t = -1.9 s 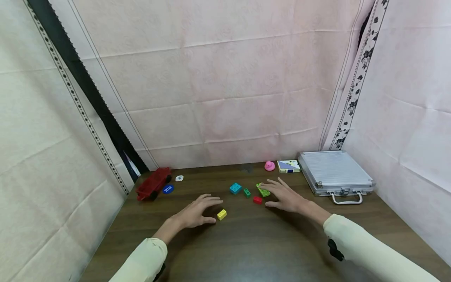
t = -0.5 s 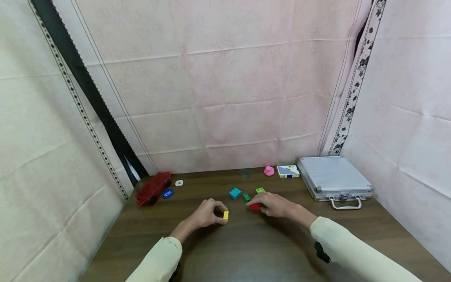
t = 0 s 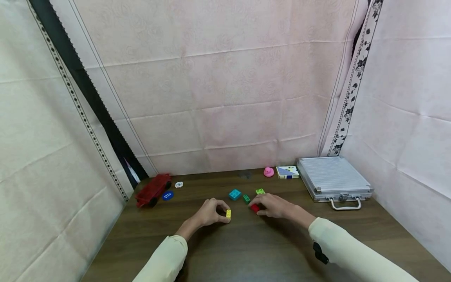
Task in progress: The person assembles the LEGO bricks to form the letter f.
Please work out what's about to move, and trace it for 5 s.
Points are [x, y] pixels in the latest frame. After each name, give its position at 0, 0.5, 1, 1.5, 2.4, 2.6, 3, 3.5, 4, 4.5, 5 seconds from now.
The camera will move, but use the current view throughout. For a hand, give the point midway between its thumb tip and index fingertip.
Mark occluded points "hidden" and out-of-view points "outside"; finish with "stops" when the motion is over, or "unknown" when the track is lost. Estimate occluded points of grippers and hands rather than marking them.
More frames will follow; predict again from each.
red LEGO brick: [255, 208] [239, 207] [230, 209] [229, 210] [229, 211] [229, 211] [229, 211] [229, 210] [229, 211] stops
long lime green LEGO brick: [261, 192] [261, 192] [261, 192] [261, 192] [261, 192] [261, 192] [262, 195] [261, 195] [255, 191] [241, 199] [230, 207]
right hand: [252, 210] [235, 208] [226, 211] [225, 211] [244, 193] [254, 190] [259, 193] [259, 195] [253, 192] [238, 200] [228, 209]

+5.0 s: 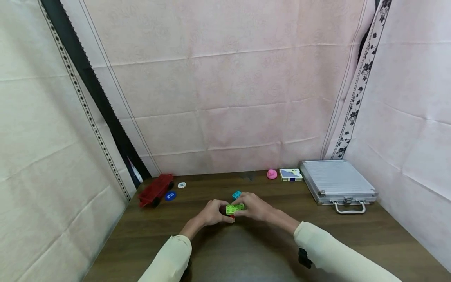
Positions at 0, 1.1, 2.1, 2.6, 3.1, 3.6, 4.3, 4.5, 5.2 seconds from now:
small dark green LEGO brick: [250, 201] [250, 201] [250, 201] [250, 200] [249, 198] [244, 197] [233, 204] stops
right hand: [231, 210] [231, 210] [246, 197] [246, 199] [246, 198] [240, 197] [230, 206] stops

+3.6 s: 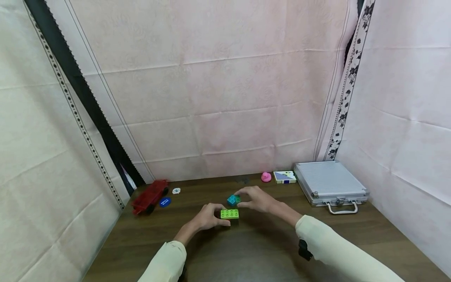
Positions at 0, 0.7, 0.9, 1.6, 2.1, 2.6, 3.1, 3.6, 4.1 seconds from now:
small dark green LEGO brick: [238, 201] [228, 207] stops
turquoise square LEGO brick: [232, 201] [232, 201] [232, 201] [232, 201] [232, 201] [232, 201] [232, 201] [233, 198] [242, 200]
right hand: [234, 200] [225, 210] [224, 211] [224, 212] [224, 212] [232, 200] [236, 197] [232, 197] [238, 200]

